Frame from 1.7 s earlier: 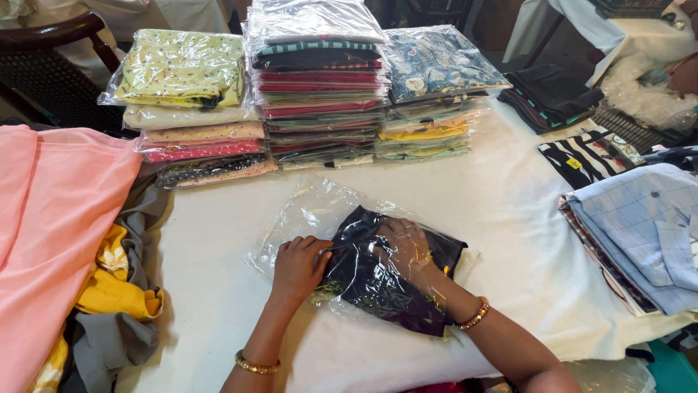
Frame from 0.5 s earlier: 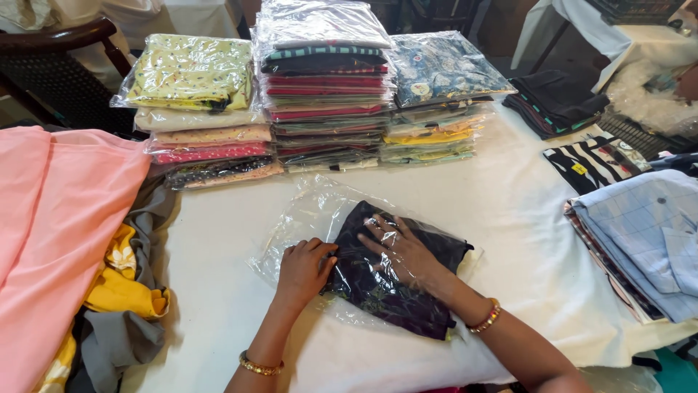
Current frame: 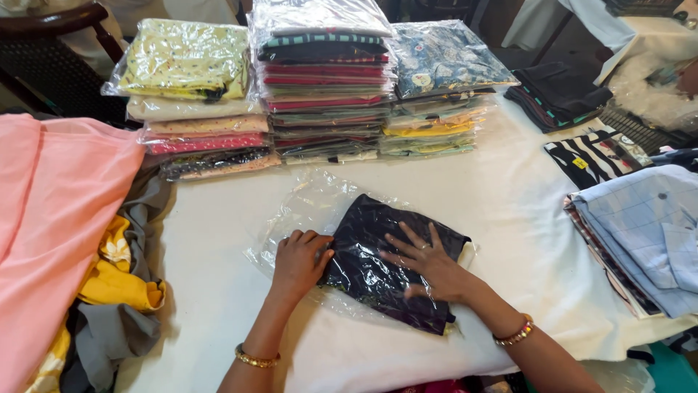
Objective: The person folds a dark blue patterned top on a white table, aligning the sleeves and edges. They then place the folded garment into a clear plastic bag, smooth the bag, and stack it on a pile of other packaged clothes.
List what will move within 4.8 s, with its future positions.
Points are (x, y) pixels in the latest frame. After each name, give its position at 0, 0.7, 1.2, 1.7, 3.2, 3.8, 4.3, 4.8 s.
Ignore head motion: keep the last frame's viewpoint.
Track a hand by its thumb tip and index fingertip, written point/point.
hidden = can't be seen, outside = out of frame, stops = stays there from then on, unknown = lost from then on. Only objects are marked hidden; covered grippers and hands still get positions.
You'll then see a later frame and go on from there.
dark blue patterned top: (390, 262) (362, 245) (359, 245) (353, 244) (308, 224) (304, 221) stops
clear plastic bag: (360, 251) (338, 239) (334, 240) (330, 237) (335, 239) stops
left hand: (331, 252)/(330, 240) (414, 327)/(429, 303) (431, 305)/(430, 290) (425, 246)/(430, 225) (239, 219)/(210, 210) (215, 217)/(205, 206) (213, 215)/(207, 207) (218, 217)/(212, 207)
right hand: (399, 300)/(381, 254) (372, 281)/(345, 263) (362, 298)/(339, 261) (358, 281)/(335, 255) (292, 260)/(279, 225) (282, 257)/(275, 219) (283, 261)/(271, 225) (355, 277)/(338, 240)

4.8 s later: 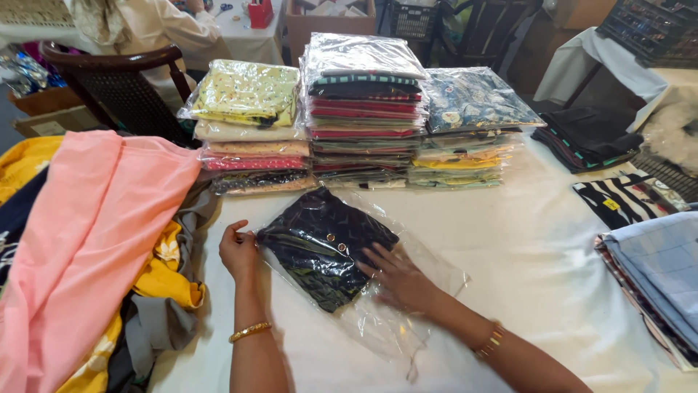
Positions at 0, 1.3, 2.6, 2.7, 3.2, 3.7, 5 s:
dark blue patterned top: (326, 246) (373, 276) (369, 275) (368, 275) (372, 275) (384, 237) (373, 247)
clear plastic bag: (356, 266) (386, 310) (383, 312) (382, 313) (385, 315) (393, 200) (376, 253)
left hand: (250, 234)/(246, 224) (362, 247)/(361, 218) (320, 247)/(300, 227) (308, 264)/(298, 240) (336, 365)/(341, 330) (304, 203)/(303, 186) (300, 294)/(301, 276)
right hand: (372, 302)/(359, 264) (376, 278)/(369, 238) (410, 253)/(410, 225) (427, 263)/(421, 234) (450, 344)/(440, 320) (489, 196)/(487, 200) (457, 283)/(449, 271)

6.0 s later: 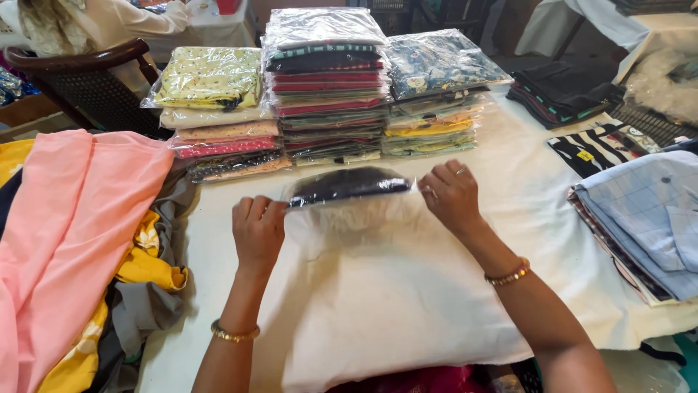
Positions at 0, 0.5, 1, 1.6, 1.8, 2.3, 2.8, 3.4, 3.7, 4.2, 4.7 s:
dark blue patterned top: (349, 188) (352, 229) (346, 213) (349, 207) (345, 204) (335, 208) (333, 209) (337, 223) (335, 228) (339, 224) (335, 221)
clear plastic bag: (350, 193) (356, 240) (348, 223) (351, 209) (347, 207) (335, 210) (334, 210) (341, 224) (339, 229) (342, 225) (338, 221)
left hand: (285, 212)/(286, 208) (302, 287)/(284, 258) (353, 301)/(353, 290) (349, 277)/(332, 243) (342, 271)/(325, 238) (320, 257)/(307, 233) (268, 227)/(272, 219) (292, 239)/(280, 208) (287, 235)/(278, 217) (293, 239)/(276, 216) (293, 232)/(273, 212)
right hand: (424, 186)/(425, 188) (429, 259)/(431, 254) (424, 219)/(420, 212) (411, 240)/(428, 209) (414, 240)/(439, 196) (392, 218)/(405, 195) (390, 217)/(401, 179) (397, 212)/(406, 178) (388, 216)/(397, 193) (393, 223)/(399, 191) (385, 223)/(392, 190)

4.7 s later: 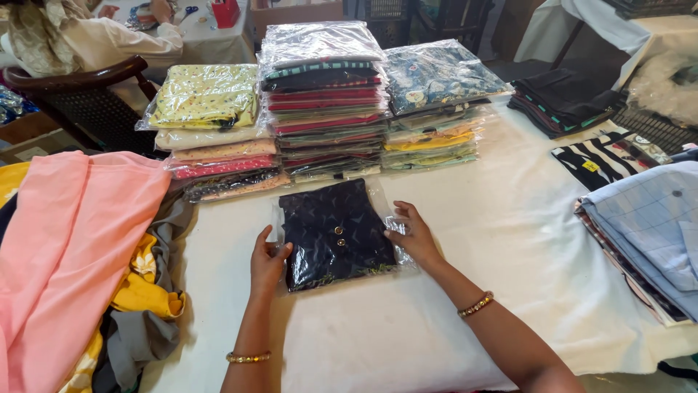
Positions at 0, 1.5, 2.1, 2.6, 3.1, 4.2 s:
dark blue patterned top: (334, 234) (333, 234) (329, 229) (329, 231) (332, 232) (292, 224)
clear plastic bag: (337, 234) (335, 234) (330, 229) (332, 231) (334, 232) (288, 221)
left hand: (292, 245)/(272, 225) (290, 250)/(261, 227) (293, 252)/(270, 223) (288, 255)/(262, 227) (286, 262)/(265, 231) (255, 272)/(238, 230)
right hand: (385, 236)/(392, 201) (379, 241)/(385, 208) (375, 252)/(379, 206) (376, 248)/(387, 205) (381, 255)/(387, 209) (352, 251)/(352, 204)

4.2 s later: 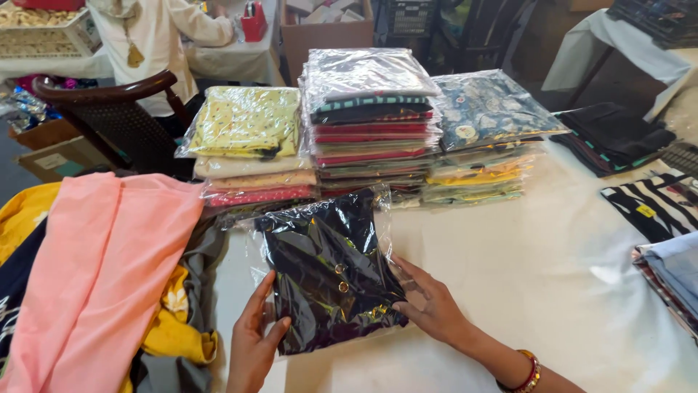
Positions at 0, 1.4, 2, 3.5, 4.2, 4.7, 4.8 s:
dark blue patterned top: (333, 273) (360, 73) (361, 72) (365, 73) (453, 73) (488, 103) (488, 103)
clear plastic bag: (328, 270) (359, 70) (361, 70) (365, 72) (453, 73) (490, 102) (491, 102)
left hand: (291, 324)/(274, 276) (320, 92)/(310, 74) (313, 89)/(300, 72) (299, 104)/(308, 97) (398, 99)/(403, 93) (448, 142)/(452, 125) (447, 140)/(451, 125)
right hand: (395, 306)/(397, 255) (410, 88)/(411, 73) (414, 83)/(415, 75) (429, 105)/(422, 92) (519, 101)/(513, 97) (547, 129)/(542, 124) (545, 130)/(539, 124)

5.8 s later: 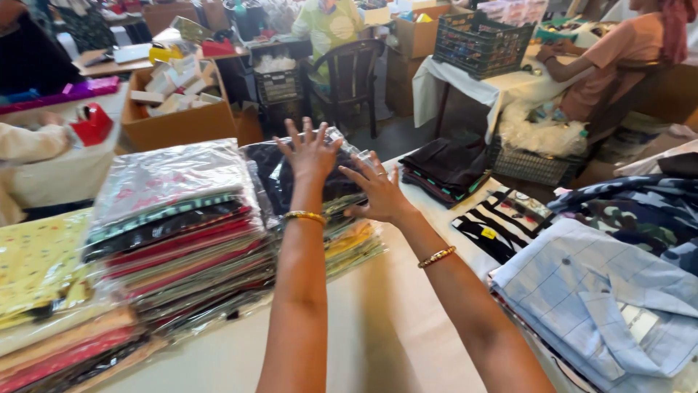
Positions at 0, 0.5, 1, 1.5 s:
left hand: (338, 139)/(322, 124) (329, 157)/(307, 137) (330, 162)/(307, 147) outside/(281, 359)
right hand: (345, 217)/(341, 169) (336, 227)/(334, 182) (341, 224)/(337, 183) (432, 346)/(412, 300)

